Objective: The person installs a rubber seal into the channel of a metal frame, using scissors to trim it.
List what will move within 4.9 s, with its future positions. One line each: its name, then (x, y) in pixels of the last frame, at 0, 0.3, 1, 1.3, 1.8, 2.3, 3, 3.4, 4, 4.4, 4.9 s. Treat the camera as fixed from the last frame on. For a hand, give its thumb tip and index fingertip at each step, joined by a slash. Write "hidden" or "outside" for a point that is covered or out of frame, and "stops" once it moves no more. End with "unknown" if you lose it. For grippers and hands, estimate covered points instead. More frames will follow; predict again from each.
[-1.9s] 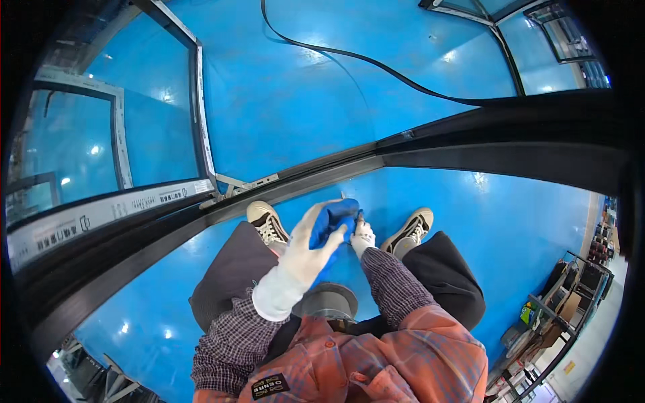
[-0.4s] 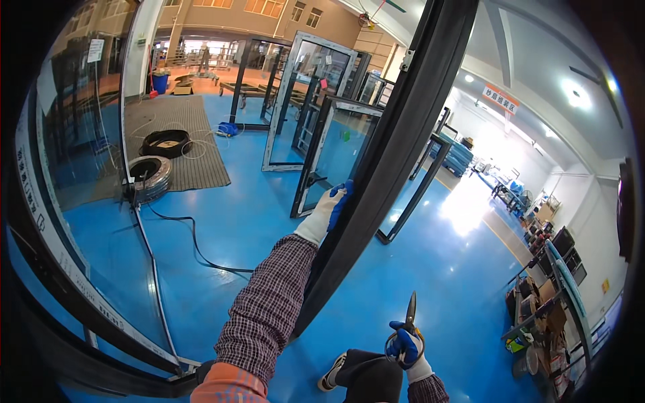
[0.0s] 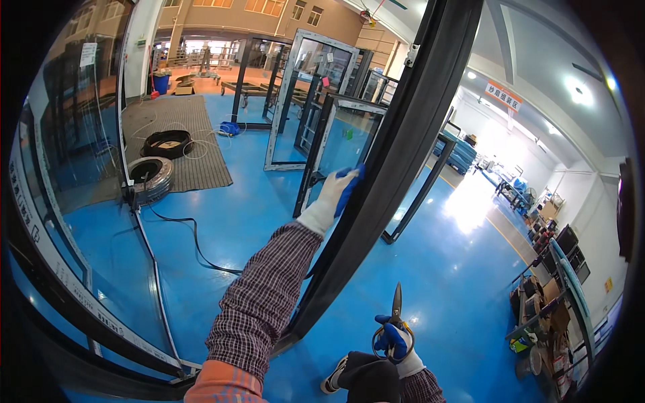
gold-handled scissors: (396, 319) (388, 319) (371, 302) (294, 240) (294, 212) (283, 264) (356, 325) (370, 331) (343, 321) (343, 321) (355, 324)
long black rubber seal strip: (198, 247) (198, 247) (198, 247) (198, 247) (198, 247) (198, 247) (198, 247) (198, 247) (198, 247) (213, 260) (214, 271)
left hand: (358, 185)/(364, 166) (359, 157)/(367, 140) (302, 303)/(298, 296) (299, 314)/(299, 311) (297, 306)/(298, 302) (304, 301)/(305, 294) (331, 235)/(333, 219) (313, 239)/(314, 221) (331, 239)/(335, 232) (314, 288)/(318, 282) (298, 316)/(294, 312)
right hand: (387, 326)/(379, 319) (381, 324)/(373, 317) (359, 318)/(358, 300) (301, 256)/(302, 224) (300, 233)/(300, 207) (285, 279)/(284, 258) (350, 343)/(356, 317) (368, 348)/(371, 325) (343, 337)/(345, 319) (339, 336)/(343, 318) (352, 337)/(357, 319)

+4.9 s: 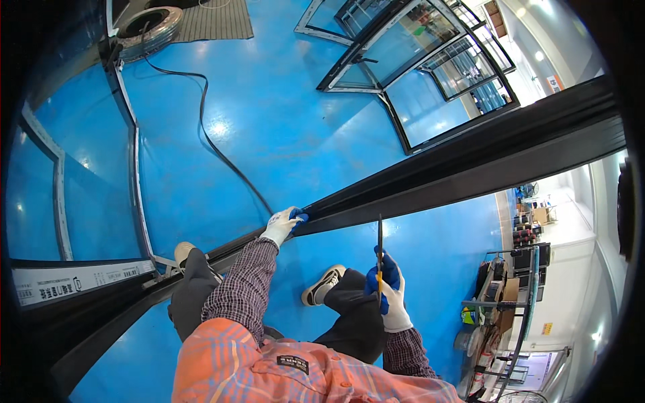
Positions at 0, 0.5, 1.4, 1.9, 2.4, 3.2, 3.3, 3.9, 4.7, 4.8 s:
gold-handled scissors: (380, 260) (373, 275) (352, 250) (324, 164) (313, 171) (303, 236) (303, 237) (314, 242) (317, 251) (318, 251)
long black rubber seal strip: (214, 147) (193, 148) (207, 142) (202, 160) (208, 159) (212, 157) (212, 157) (231, 169) (237, 183) (245, 179)
left hand: (303, 216)/(300, 208) (312, 204)/(313, 195) (304, 208)/(311, 204) (301, 223)/(302, 217) (301, 222)/(299, 215) (321, 212)/(321, 206) (321, 212)/(322, 206) (305, 213)/(303, 203) (307, 212)/(306, 204) (310, 212)/(309, 204)
right hand: (373, 276)/(382, 252) (370, 285)/(378, 260) (349, 271)/(359, 243) (322, 193)/(337, 161) (312, 195)/(324, 167) (306, 257)/(314, 229) (306, 258)/(314, 229) (310, 262)/(314, 239) (315, 267)/(321, 243) (316, 270)/(320, 243)

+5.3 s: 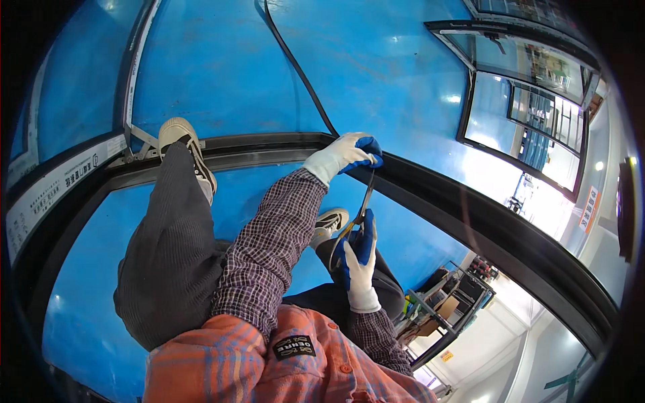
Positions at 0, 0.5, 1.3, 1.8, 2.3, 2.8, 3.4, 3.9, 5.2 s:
gold-handled scissors: (362, 216) (358, 227) (356, 196) (357, 192) (355, 193) (355, 195) (356, 199) (353, 196) (352, 191)
long black rubber seal strip: (297, 69) (329, 68) (306, 73) (307, 71) (307, 72) (307, 72) (285, 65) (276, 54) (275, 52)
left hand: (365, 154)/(371, 147) (392, 167)/(395, 159) (331, 130)/(341, 132) (332, 123)/(345, 128) (334, 119)/(346, 124) (339, 119)/(348, 123) (318, 118)/(326, 123) (314, 119)/(322, 123) (324, 125)/(327, 125)
right hand: (344, 244)/(367, 214) (342, 255)/(367, 226) (336, 229)/(362, 200) (338, 222)/(362, 198) (338, 220)/(362, 197) (340, 223)/(362, 199) (341, 224)/(362, 200) (338, 215)/(355, 198) (338, 207)/(350, 191)

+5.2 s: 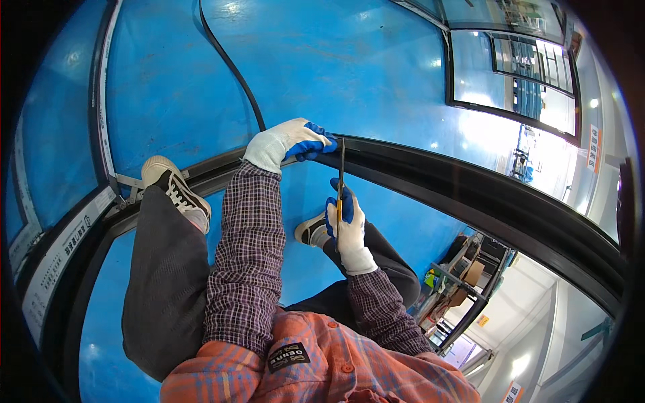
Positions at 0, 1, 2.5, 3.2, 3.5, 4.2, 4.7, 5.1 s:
gold-handled scissors: (341, 186) (355, 191) hidden (211, 264) stops
long black rubber seal strip: (231, 65) (218, 48) (226, 96) (235, 95) stops
left hand: (299, 124)/(303, 123) (306, 128)/(306, 126) (352, 142)/(353, 134) (360, 138)/(358, 130) (362, 136)/(360, 128) (362, 141)/(361, 132) (365, 145)/(363, 136) (361, 146)/(360, 137)
right hand: (331, 205)/(339, 186) (325, 208)/(332, 188) (381, 150)/(391, 143) (386, 150)/(398, 143) (385, 150)/(395, 145) (390, 148)/(399, 143) (389, 146)/(399, 143) (402, 153)/(415, 148)

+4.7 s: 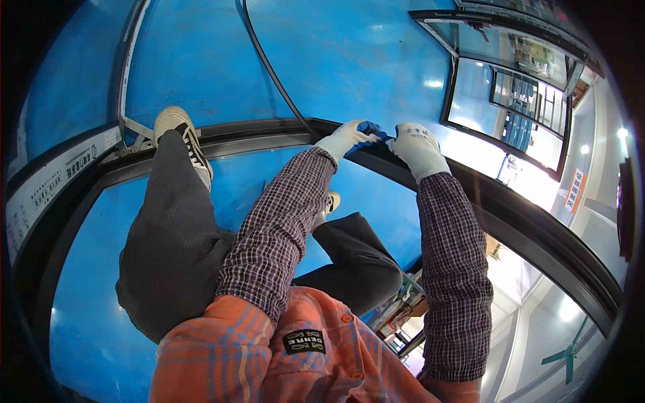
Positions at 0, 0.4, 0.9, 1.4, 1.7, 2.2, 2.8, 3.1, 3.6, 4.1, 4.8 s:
long black rubber seal strip: (269, 69) (268, 69) (271, 66) (283, 61) (282, 61) (279, 60) (291, 57) (349, 49) (429, 118) (395, 64) (373, 71)
left hand: (371, 142)/(370, 134) (367, 142)/(366, 134) (382, 143)/(380, 136) (391, 147)/(386, 138) (396, 148)/(393, 136) (399, 151)/(397, 141) (416, 149)/(416, 133) (488, 111)/(487, 95) (306, 18)/(348, 24) (293, 94)/(302, 95) (305, 129)/(301, 122)
right hand: (397, 145)/(404, 145) (408, 152)/(418, 151) (411, 152)/(418, 153) (413, 148)/(421, 151) (421, 156)/(431, 156) (451, 168)/(460, 168) (429, 155)/(434, 139) (401, 132)/(406, 112) (452, 129)/(462, 118) (386, 132)/(379, 125) (371, 131)/(368, 132)

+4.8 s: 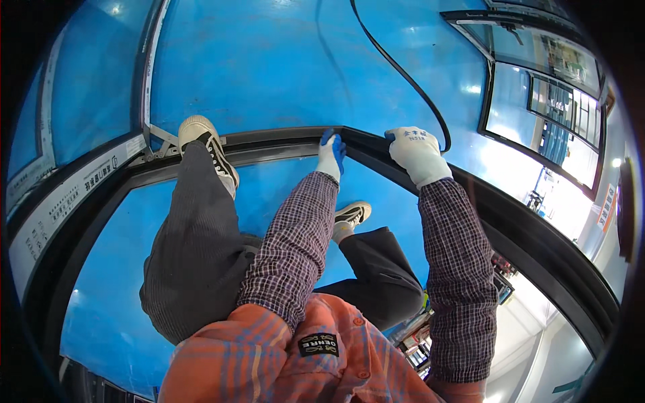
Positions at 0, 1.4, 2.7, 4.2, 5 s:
long black rubber seal strip: (410, 81) (423, 80) (419, 86) (412, 64) (401, 67)
left hand: (343, 137)/(339, 131) (347, 148)/(349, 142) (351, 140)/(348, 137) (367, 151)/(362, 153) (385, 155)/(381, 151)
right hand: (406, 145)/(403, 145) (391, 158)/(390, 157) (388, 155)/(389, 158) (378, 157)/(382, 157) (386, 148)/(387, 146)

